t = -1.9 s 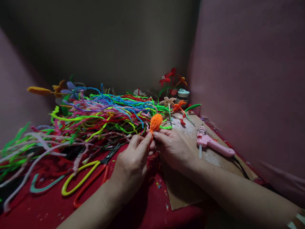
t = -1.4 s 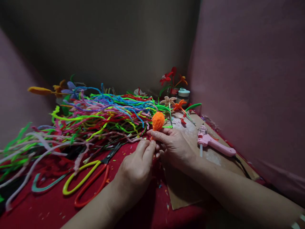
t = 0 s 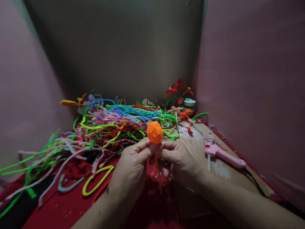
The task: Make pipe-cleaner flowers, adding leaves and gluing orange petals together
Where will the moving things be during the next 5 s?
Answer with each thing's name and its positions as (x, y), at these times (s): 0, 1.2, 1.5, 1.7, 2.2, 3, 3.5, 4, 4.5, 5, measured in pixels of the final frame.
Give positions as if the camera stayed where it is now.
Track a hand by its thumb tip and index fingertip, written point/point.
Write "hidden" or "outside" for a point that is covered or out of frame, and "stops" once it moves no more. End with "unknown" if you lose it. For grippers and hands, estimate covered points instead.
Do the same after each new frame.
orange pipe-cleaner flower bud on green stem: (155, 134) (155, 140) (145, 131) (146, 124) (139, 122) (148, 135) (134, 127) (134, 128) (139, 131) (137, 129)
small white and yellow thread spool: hidden hidden hidden hidden (186, 166) (177, 155) (151, 148) (154, 152) (158, 149) (158, 153)
left hand: (161, 146)/(163, 143) (166, 154)/(168, 155) (153, 142)/(160, 144) (148, 140)/(151, 144) (143, 132)/(139, 135) (152, 145)/(152, 146) (139, 135)/(143, 133) (141, 135)/(141, 137) (143, 139)/(145, 138) (144, 137)/(143, 139)
right hand: (156, 148)/(152, 156) (159, 159)/(159, 166) (162, 152)/(158, 162) (166, 140)/(159, 147) (176, 123)/(173, 127) (180, 164)/(171, 136) (157, 155)/(148, 126) (158, 160)/(150, 130) (161, 157)/(152, 130) (162, 157)/(151, 147)

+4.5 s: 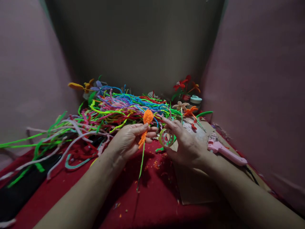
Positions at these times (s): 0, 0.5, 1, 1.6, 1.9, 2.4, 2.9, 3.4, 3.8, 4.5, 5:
orange pipe-cleaner flower bud on green stem: (148, 120) (147, 116) (152, 119) (162, 126) (165, 127) (166, 127) (170, 127) (167, 127) (172, 126) (172, 123) (173, 123)
small white and yellow thread spool: (166, 137) (165, 141) hidden hidden hidden (175, 138) (178, 136) (177, 138) (176, 140) (174, 144) (175, 144)
left hand: (150, 127)/(153, 127) (153, 126)/(152, 127) (157, 129)/(157, 131) (165, 134)/(165, 137) (166, 135)/(164, 138) (169, 138)/(166, 140) (169, 136)/(169, 139) (167, 137)/(164, 139) (170, 136)/(167, 142) (167, 141)/(169, 135) (163, 139)/(167, 136)
right hand: (167, 146)/(162, 119) (168, 146)/(158, 135) (163, 138)/(161, 142) (167, 134)/(166, 138) (165, 135)/(166, 139) (164, 135)/(164, 137) (166, 134)/(166, 136) (166, 136)/(162, 132) (168, 134)/(164, 133) (168, 133)/(166, 130) (169, 133)/(166, 130)

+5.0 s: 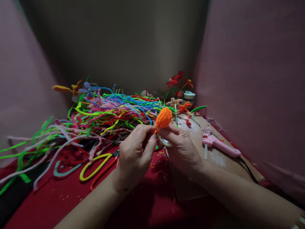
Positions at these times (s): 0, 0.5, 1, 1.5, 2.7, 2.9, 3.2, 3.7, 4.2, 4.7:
left hand: (154, 137)/(158, 133) (160, 138)/(161, 136) (159, 137)/(161, 139) (157, 131)/(155, 136) (155, 137)/(159, 137) (157, 135)/(157, 136) (160, 133)/(157, 135) (160, 134)/(160, 142) (157, 133)/(157, 140) (156, 131)/(155, 139)
right hand: (159, 131)/(156, 128) (164, 132)/(157, 128) (159, 132)/(160, 130) (159, 131)/(158, 128) (160, 131)/(159, 128) (160, 131)/(159, 128) (160, 131)/(157, 128) (160, 133)/(157, 132) (159, 132)/(156, 134) (161, 131)/(155, 128)

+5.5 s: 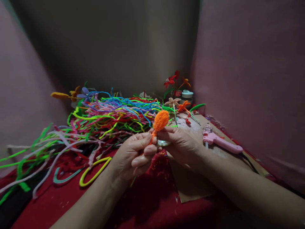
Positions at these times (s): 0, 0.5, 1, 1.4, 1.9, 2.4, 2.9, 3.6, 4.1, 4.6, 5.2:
left hand: (155, 138)/(155, 143) (159, 137)/(159, 139) (158, 133)/(155, 143) (157, 137)/(157, 146) (163, 139)/(161, 138) (159, 134)/(157, 143) (161, 138)/(158, 143) (158, 133)/(156, 142) (158, 136)/(162, 146) (158, 137)/(158, 144) (158, 133)/(156, 140)
right hand: (157, 134)/(154, 133) (159, 130)/(154, 131) (159, 131)/(153, 132) (158, 134)/(153, 133) (160, 130)/(156, 128) (158, 130)/(155, 126) (158, 130)/(155, 127) (159, 131)/(153, 126) (159, 131)/(158, 133) (158, 131)/(155, 130) (159, 130)/(155, 128)

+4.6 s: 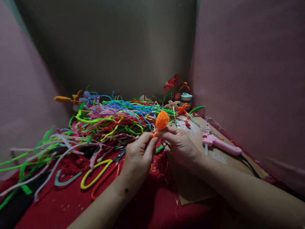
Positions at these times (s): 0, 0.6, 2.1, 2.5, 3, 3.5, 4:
right hand: (158, 134)/(155, 132) (159, 132)/(155, 130) (158, 135)/(155, 134) (158, 134)/(157, 132) (157, 135)/(155, 134) (158, 134)/(152, 131) (158, 134)/(157, 138)

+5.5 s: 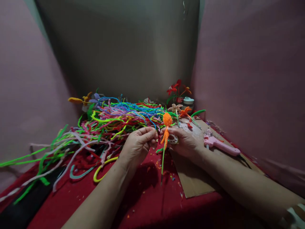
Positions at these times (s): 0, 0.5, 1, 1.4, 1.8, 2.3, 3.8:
left hand: (159, 132)/(156, 135) (159, 132)/(158, 134) (154, 131)/(154, 128) (150, 128)/(150, 126) (153, 129)/(154, 136) (167, 138)/(162, 134) (165, 134)/(167, 137)

